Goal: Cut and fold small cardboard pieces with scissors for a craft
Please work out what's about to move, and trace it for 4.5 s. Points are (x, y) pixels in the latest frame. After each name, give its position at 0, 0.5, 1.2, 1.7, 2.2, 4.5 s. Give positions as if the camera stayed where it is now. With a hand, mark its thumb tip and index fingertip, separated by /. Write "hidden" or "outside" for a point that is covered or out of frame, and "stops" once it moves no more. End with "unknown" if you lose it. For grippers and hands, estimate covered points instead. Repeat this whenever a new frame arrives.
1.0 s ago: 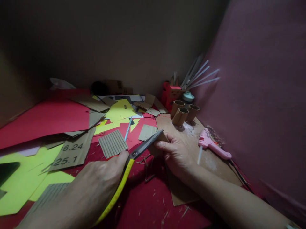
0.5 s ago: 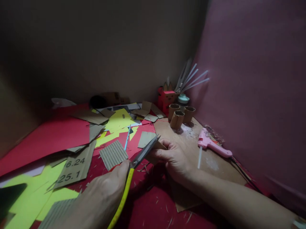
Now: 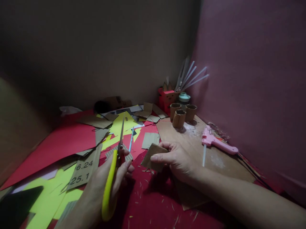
scissors with yellow and red handles: (119, 153) (129, 158) (134, 161) (119, 156) (126, 162) (126, 164)
small folded brown cardboard piece: (154, 157) (154, 164) (154, 174) (146, 163) (146, 168) (160, 147)
left hand: (133, 160)/(130, 154) (146, 174)/(145, 164) (148, 175)/(145, 164) (139, 166)/(135, 157) (138, 174)/(139, 170) (119, 175)/(127, 155)
right hand: (151, 160)/(154, 155) (148, 168)/(153, 162) (149, 160)/(150, 163) (152, 162)/(147, 140) (149, 182)/(142, 150) (154, 154)/(152, 151)

